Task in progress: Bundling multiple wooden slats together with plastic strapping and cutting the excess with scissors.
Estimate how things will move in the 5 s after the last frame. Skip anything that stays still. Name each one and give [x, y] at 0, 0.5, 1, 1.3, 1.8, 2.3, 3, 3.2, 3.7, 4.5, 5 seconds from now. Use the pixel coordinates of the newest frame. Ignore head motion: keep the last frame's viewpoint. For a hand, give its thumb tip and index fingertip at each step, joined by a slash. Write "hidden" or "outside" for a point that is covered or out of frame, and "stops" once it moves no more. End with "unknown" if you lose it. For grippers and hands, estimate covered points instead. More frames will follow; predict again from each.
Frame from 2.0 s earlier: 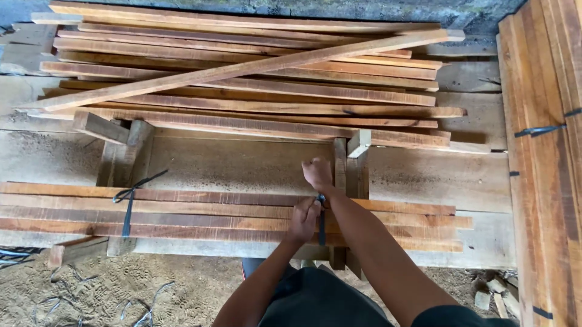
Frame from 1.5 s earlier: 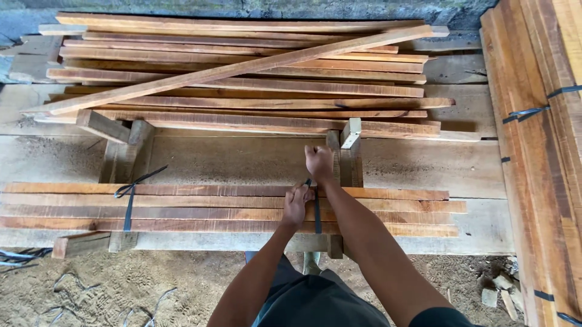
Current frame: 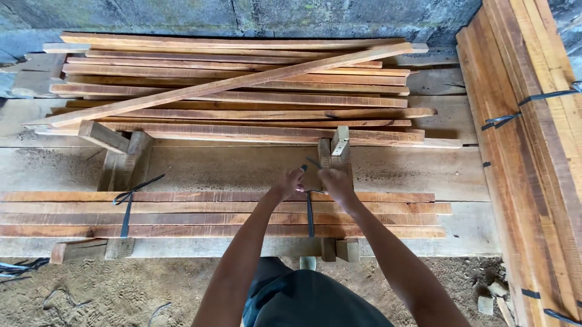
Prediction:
left hand: [303, 169]/[300, 180] [295, 166]/[299, 181] [306, 180]/[301, 193] [306, 178]/[304, 188] [315, 185]/[310, 192] [314, 189]/[308, 189] [312, 188]/[308, 189] [313, 190]/[309, 188] [308, 190]/[298, 189] [311, 190]/[305, 192] [313, 193]/[308, 189]
right hand: [320, 175]/[322, 186] [313, 196]/[307, 189] [311, 198]/[307, 189] [317, 201]/[311, 183] [329, 180]/[321, 187] [295, 170]/[294, 174] [314, 195]/[311, 186] [314, 193]/[313, 186] [312, 191]/[314, 188] [312, 187]/[312, 191] [313, 188]/[311, 193]

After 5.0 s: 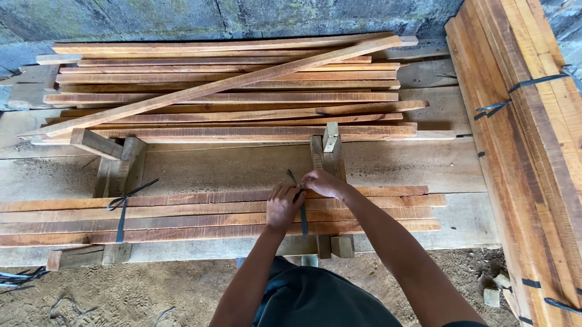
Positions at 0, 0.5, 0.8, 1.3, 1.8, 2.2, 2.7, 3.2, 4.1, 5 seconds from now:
bundle of wooden slats: [216, 215] [216, 215] [216, 215] [216, 215] [216, 215] [216, 215] [221, 214] [217, 215] [193, 223] [201, 206]
left hand: [304, 192]/[299, 188] [296, 192]/[295, 193] [296, 196]/[294, 203] [298, 185]/[296, 197] [296, 190]/[293, 199] [291, 193]/[293, 199] [292, 187]/[294, 185] [298, 189]/[295, 187] [171, 217]/[164, 193] [156, 221]/[173, 184]
right hand: [304, 186]/[303, 192] [304, 184]/[303, 183] [303, 180]/[303, 179] [305, 175]/[306, 177] [300, 170]/[292, 163] [299, 166]/[295, 158] [299, 165]/[307, 169] [310, 182]/[308, 166] [276, 217]/[290, 187] [304, 222]/[293, 180]

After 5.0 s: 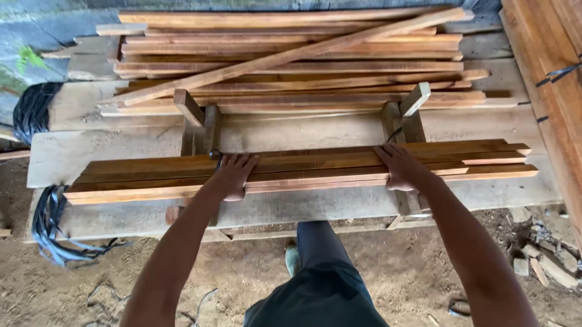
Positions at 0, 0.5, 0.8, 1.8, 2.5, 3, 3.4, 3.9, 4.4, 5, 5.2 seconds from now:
bundle of wooden slats: [305, 170] [303, 148] [300, 149] [307, 148] [303, 149] [303, 146] [308, 146] [308, 149] [307, 152] [322, 152] [325, 152]
black plastic strap: hidden [388, 159] [391, 155] [405, 139] hidden hidden hidden hidden hidden [384, 144] [384, 144]
left hand: [241, 192]/[258, 155] [234, 161]/[232, 140] [241, 162]/[232, 142] [289, 158]/[271, 141] [253, 158]/[230, 142] [255, 158]/[231, 140] [253, 160]/[233, 142] [284, 161]/[269, 141] [356, 158]/[355, 136] stops
right hand: [389, 187]/[374, 147] [390, 155]/[388, 126] [376, 155]/[387, 131] [329, 154]/[342, 140] [372, 145]/[380, 138] [359, 150]/[378, 134] [356, 149]/[377, 132] [356, 155]/[371, 135] [379, 155]/[376, 131] [452, 151]/[448, 130] [454, 149]/[451, 130]

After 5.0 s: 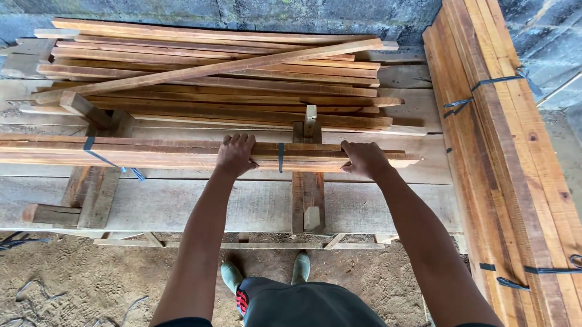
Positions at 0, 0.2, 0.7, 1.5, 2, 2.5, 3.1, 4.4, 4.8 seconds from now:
bundle of wooden slats: [191, 154] [191, 155] [191, 156] [191, 151] [198, 150] [195, 146] [191, 149] [126, 151] [113, 150]
black plastic strap: [281, 156] [280, 156] [281, 157] hidden hidden [279, 148] [278, 148] [156, 148] [136, 148]
left hand: [251, 166]/[250, 143] [252, 165]/[250, 143] [254, 167]/[250, 143] [252, 163]/[255, 140] [151, 157]/[148, 135] [149, 155]/[147, 133] [154, 158]/[150, 138] [25, 157]/[6, 133] [22, 157]/[3, 132]
right hand: [347, 170]/[347, 149] [348, 168]/[348, 149] [332, 169]/[336, 143] [277, 165]/[283, 144] [276, 164]/[290, 140] [218, 160]/[230, 141] [211, 162]/[226, 145] [63, 156]/[82, 139] [64, 157]/[81, 140]

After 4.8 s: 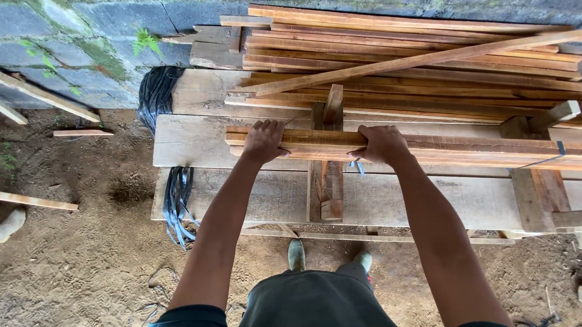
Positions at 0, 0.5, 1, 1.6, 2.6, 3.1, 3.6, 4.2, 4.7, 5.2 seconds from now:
bundle of wooden slats: [441, 151] [440, 152] [434, 150] [436, 150] [468, 153] [453, 149] [466, 148] [473, 148] [472, 162] [465, 168]
black plastic strap: [559, 152] [556, 155] [544, 151] [548, 148] outside outside outside outside outside outside
left hand: [281, 155]/[278, 131] [217, 114]/[233, 112] [217, 132]/[224, 133] [217, 133]/[223, 133] [362, 144]/[346, 133] [411, 156]/[390, 137] [419, 154]/[404, 136] [433, 156]/[411, 136] [441, 170]/[412, 151] [438, 166]/[420, 144]
right hand: [354, 156]/[362, 139] [346, 157]/[355, 137] [290, 157]/[309, 132] [290, 156]/[308, 130] [387, 159]/[398, 140] [451, 158]/[464, 143] [483, 156]/[496, 145] [488, 156]/[498, 144] [488, 171]/[498, 160] [477, 165]/[488, 150]

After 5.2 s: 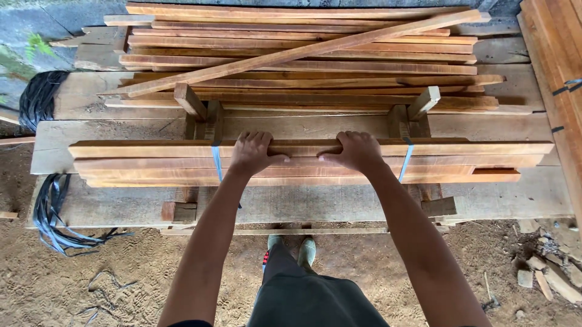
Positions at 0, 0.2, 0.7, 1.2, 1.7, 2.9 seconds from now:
black plastic strap: [406, 161] [398, 152] [399, 147] [399, 147] [399, 147] [402, 143]
left hand: [288, 162]/[269, 140] [279, 152]/[270, 130] [299, 154]/[299, 133] [260, 156]/[256, 135] [269, 180]/[263, 141] [243, 171]/[263, 140]
right hand: [323, 159]/[342, 143] [327, 153]/[337, 127] [301, 155]/[304, 134] [354, 158]/[370, 132] [349, 174]/[364, 135] [372, 171]/[363, 136]

